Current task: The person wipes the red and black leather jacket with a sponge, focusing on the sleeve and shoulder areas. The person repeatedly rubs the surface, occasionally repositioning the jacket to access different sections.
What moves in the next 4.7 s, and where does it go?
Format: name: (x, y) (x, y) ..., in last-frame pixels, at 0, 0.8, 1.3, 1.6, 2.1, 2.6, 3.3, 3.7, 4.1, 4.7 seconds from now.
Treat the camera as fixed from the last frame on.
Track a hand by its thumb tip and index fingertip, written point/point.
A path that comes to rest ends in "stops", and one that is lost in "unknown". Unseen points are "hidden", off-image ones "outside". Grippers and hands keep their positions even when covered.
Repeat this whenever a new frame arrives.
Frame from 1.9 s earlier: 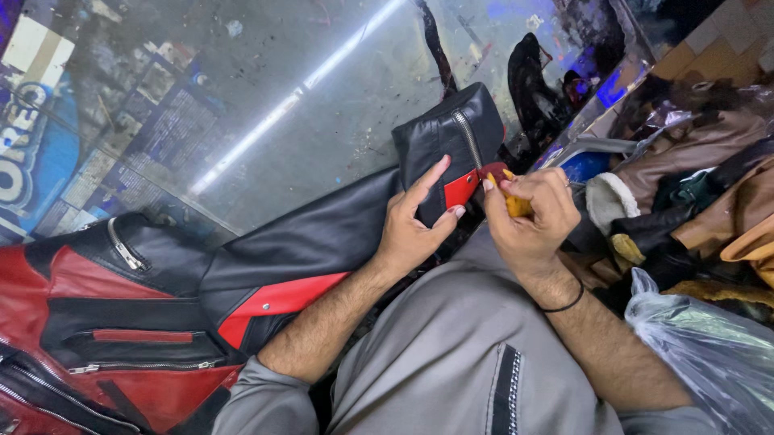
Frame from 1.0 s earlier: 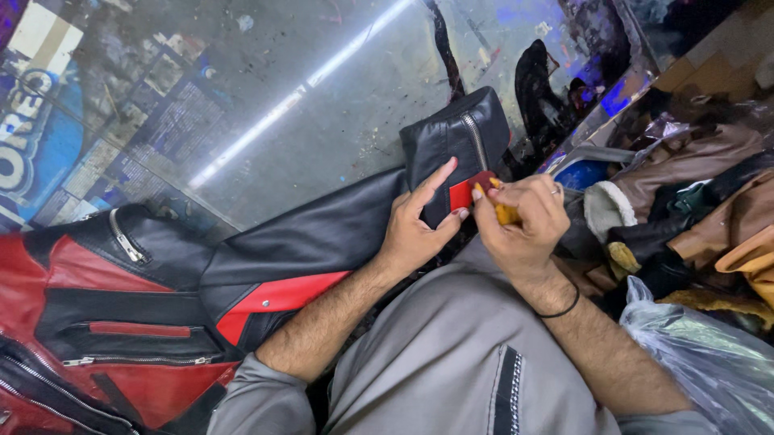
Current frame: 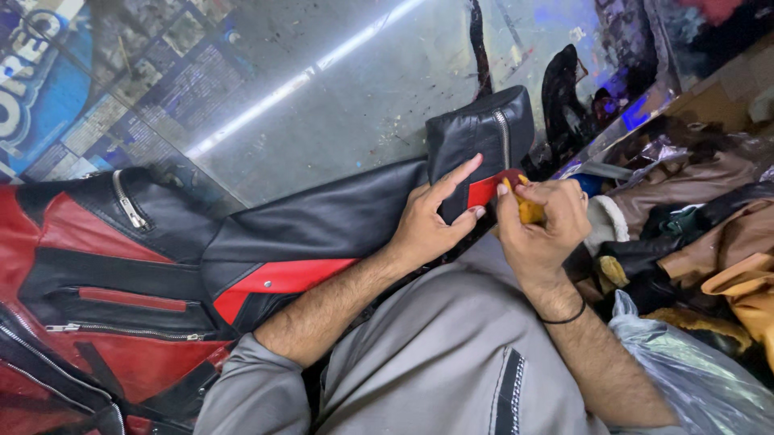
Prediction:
red and black leather jacket: (206, 271) (205, 285) (208, 282) (209, 283) (209, 283) (206, 285) (204, 287) (202, 284) (203, 280) (245, 300)
red-stained yellow sponge: (522, 197) (514, 205) (510, 207) (511, 209) (509, 208) (505, 210) (503, 213) (520, 206) (546, 198) (578, 198)
left hand: (480, 211)/(478, 156) (464, 191)/(469, 164) (468, 195)/(473, 164) (468, 197)/(473, 165) (468, 195)/(473, 163) (465, 193)/(470, 163) (464, 197)/(469, 167) (461, 197)/(466, 169) (463, 197)/(468, 168) (488, 156)/(465, 84)
right hand: (506, 185)/(522, 194) (500, 195)/(521, 206) (495, 197)/(511, 207) (496, 198)/(512, 207) (493, 196)/(509, 206) (489, 199)/(504, 207) (486, 203)/(505, 213) (501, 192)/(519, 204) (537, 189)/(559, 197) (587, 194)/(602, 188)

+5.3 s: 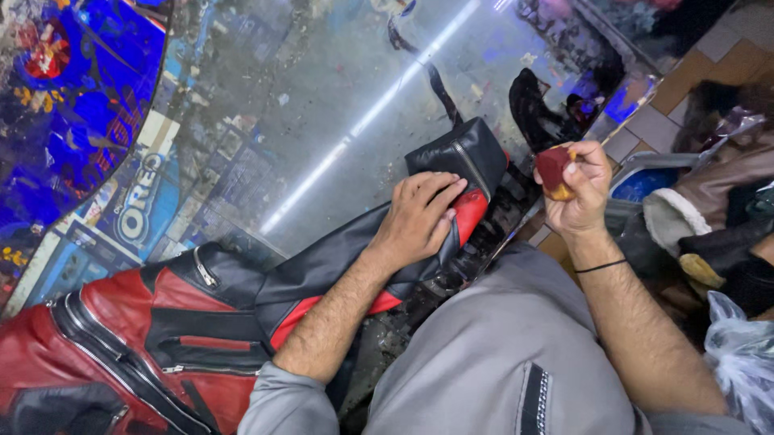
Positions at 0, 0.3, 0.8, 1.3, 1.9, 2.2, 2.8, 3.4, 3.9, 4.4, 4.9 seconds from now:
red and black leather jacket: (259, 319) (264, 323) (265, 322) (263, 317) (264, 318) (263, 317) (262, 315) (264, 316) (262, 315) (264, 303) (257, 310)
red-stained yellow sponge: (555, 172) (555, 172) (547, 169) (542, 171) (540, 169) (542, 168) (540, 165) (541, 167) (540, 167) (536, 169) (605, 49)
left hand: (448, 215)/(461, 183) (436, 225)/(456, 192) (432, 225)/(462, 190) (433, 225)/(442, 171) (429, 225)/(445, 177) (433, 220)/(445, 180) (431, 219)/(428, 171) (429, 222)/(431, 172) (428, 219)/(429, 173) (402, 177)/(386, 149) (393, 163)/(382, 137)
right hand: (572, 167)/(572, 150) (571, 168)/(573, 154) (563, 163)/(566, 151) (556, 166)/(562, 154) (553, 166)/(561, 152) (555, 165)/(562, 152) (552, 162)/(560, 149) (552, 163)/(560, 151) (551, 164)/(559, 150) (548, 169)/(550, 147) (612, 38)/(623, 21)

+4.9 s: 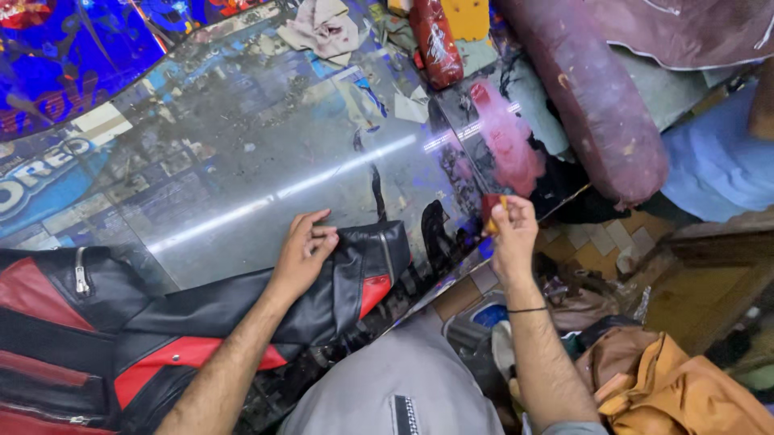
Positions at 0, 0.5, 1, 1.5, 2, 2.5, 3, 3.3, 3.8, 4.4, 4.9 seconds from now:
red and black leather jacket: (118, 348) (112, 345) (44, 431) (23, 416) outside outside outside (4, 427) (13, 430) (13, 430) outside
red-stained yellow sponge: (493, 213) (511, 147) (484, 184) (397, 260) (353, 255) (358, 266) (358, 263) (359, 263) (363, 269) (361, 262) (359, 258)
left hand: (333, 237)/(329, 213) (368, 238)/(357, 224) (357, 192)/(353, 170) (263, 209)/(258, 202) (293, 226)/(282, 225) (283, 221)/(274, 209) (312, 233)/(295, 223) (311, 225)/(298, 220) (295, 223)/(300, 214) (258, 226)/(269, 233) (306, 225)/(300, 215)
right hand: (499, 208)/(505, 201) (512, 145)/(515, 131) (486, 187)/(494, 176) (405, 270)/(406, 239) (365, 264)/(356, 236) (369, 274)/(364, 250) (367, 272)/(362, 250) (369, 273)/(364, 251) (374, 278)/(370, 253) (371, 269)/(367, 246) (369, 269)/(365, 242)

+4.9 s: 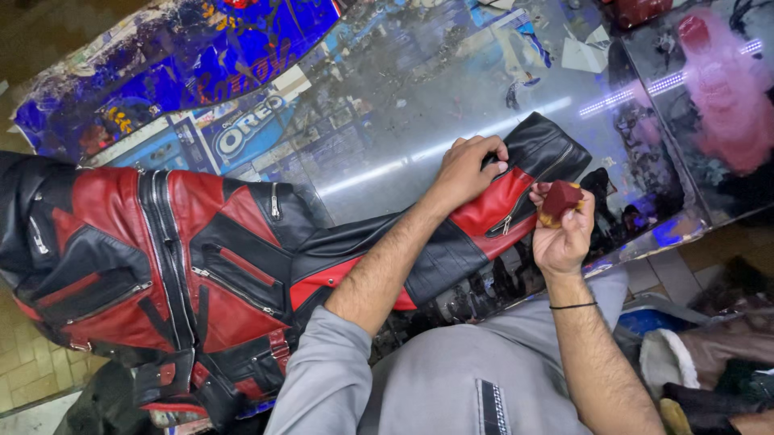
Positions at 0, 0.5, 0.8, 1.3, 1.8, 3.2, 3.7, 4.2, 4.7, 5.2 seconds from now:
red and black leather jacket: (290, 266) (300, 267) (303, 267) (302, 273) (304, 269) (302, 267) (293, 256) (294, 255) (302, 247) (306, 246)
red-stained yellow sponge: (559, 202) (562, 205) (562, 208) (558, 211) (558, 212) (557, 214) (555, 218) (528, 204) (520, 201) (517, 202)
left hand: (504, 165)/(500, 155) (501, 168)/(522, 157) (511, 172)/(527, 157) (508, 169)/(516, 161) (512, 170)/(515, 163) (498, 159)/(492, 151) (499, 165)/(494, 166) (496, 167)/(501, 178) (503, 169)/(508, 185) (504, 172)/(510, 187)
right hand: (571, 212)/(566, 187) (573, 213)/(568, 191) (571, 218)/(569, 196) (565, 222)/(565, 200) (564, 222)/(563, 201) (564, 224)/(561, 202) (561, 227)/(561, 207) (523, 213)/(541, 195) (519, 208)/(531, 192) (520, 212)/(525, 195)

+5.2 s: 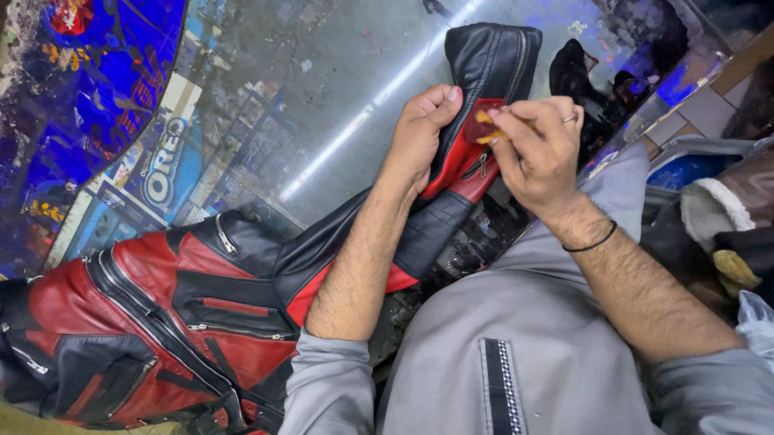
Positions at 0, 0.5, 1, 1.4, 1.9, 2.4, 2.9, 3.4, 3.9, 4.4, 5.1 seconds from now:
red-stained yellow sponge: (485, 126) (482, 131) (493, 122) (473, 146) (515, 158) (482, 150) (471, 127) (459, 151) (470, 139) (482, 132) (487, 121)
left hand: (457, 88)/(471, 104) (459, 89)/(470, 104) (458, 92)/(471, 104) (456, 90)/(468, 106) (437, 134)/(433, 134) (422, 102)/(425, 109) (428, 102)/(446, 116) (431, 102)/(448, 118) (429, 103)/(446, 116) (427, 100)/(441, 116) (440, 97)/(447, 110)
right hand: (494, 134)/(491, 115) (490, 140)/(490, 120) (497, 136)/(497, 115) (490, 155)/(487, 133) (513, 171)/(524, 143) (477, 159)/(488, 132) (468, 138)/(471, 119) (459, 152)/(462, 134) (466, 147)/(471, 127) (483, 140)/(491, 117) (497, 125)/(485, 117)

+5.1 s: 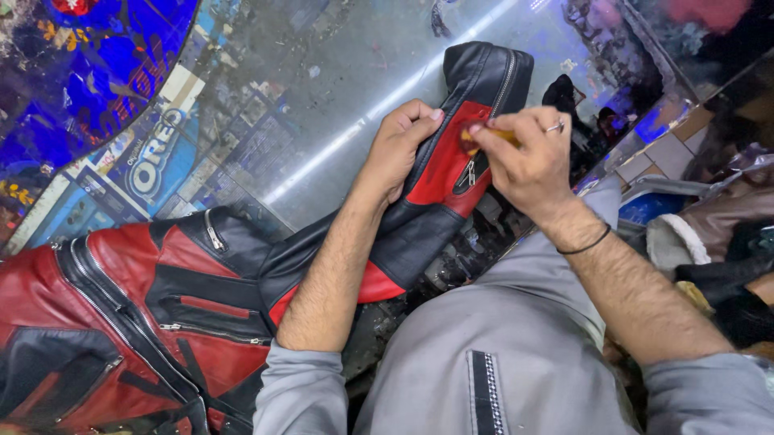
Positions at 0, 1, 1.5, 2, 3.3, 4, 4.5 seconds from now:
red and black leather jacket: (260, 290) (266, 288) (266, 291) (268, 290) (268, 289) (275, 301) (281, 306)
red-stained yellow sponge: (479, 137) (489, 132) (497, 125) (481, 129) (469, 156) (566, 111) (562, 87)
left hand: (436, 113)/(441, 125) (437, 111)/(441, 124) (438, 113)/(441, 126) (438, 114)/(442, 125) (436, 114)/(437, 127) (476, 80)/(441, 56) (476, 57)/(472, 27)
right hand: (487, 141)/(477, 132) (490, 148)/(483, 138) (502, 131)/(494, 116) (489, 141)/(484, 122) (480, 165)/(477, 145) (584, 120)/(588, 93) (583, 90)/(582, 62)

